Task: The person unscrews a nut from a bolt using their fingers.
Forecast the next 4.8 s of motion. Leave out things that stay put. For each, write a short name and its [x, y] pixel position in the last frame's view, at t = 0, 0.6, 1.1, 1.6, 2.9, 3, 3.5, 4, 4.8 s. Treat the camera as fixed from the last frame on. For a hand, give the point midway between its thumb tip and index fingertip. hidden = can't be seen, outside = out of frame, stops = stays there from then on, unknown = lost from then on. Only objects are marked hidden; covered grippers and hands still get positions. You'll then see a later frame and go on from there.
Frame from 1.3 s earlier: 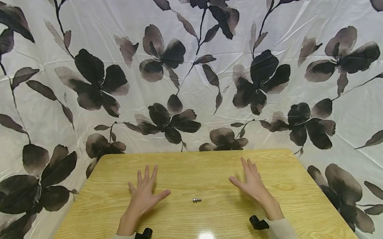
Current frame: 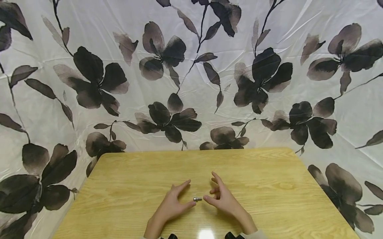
small silver bolt: [197, 199] [197, 199] [197, 199] [198, 200] [196, 188] [196, 184] [193, 174] stops
small silver nut: [196, 199] [196, 199] [196, 199] [197, 200] [196, 187] [196, 184] [193, 174] stops
left hand: [188, 189] [191, 195] [192, 197] [192, 199] [190, 187] [189, 183] [187, 172] stops
right hand: [202, 182] [195, 192] [195, 196] [195, 197] [194, 186] [193, 182] [192, 172] stops

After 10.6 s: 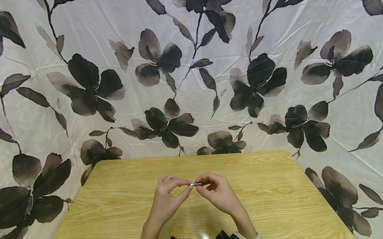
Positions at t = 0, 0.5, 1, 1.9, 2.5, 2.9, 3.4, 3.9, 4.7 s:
right hand: [190, 184] [192, 179] [190, 182] [191, 180] [190, 182] [191, 176] [190, 183] [189, 184] [190, 180]

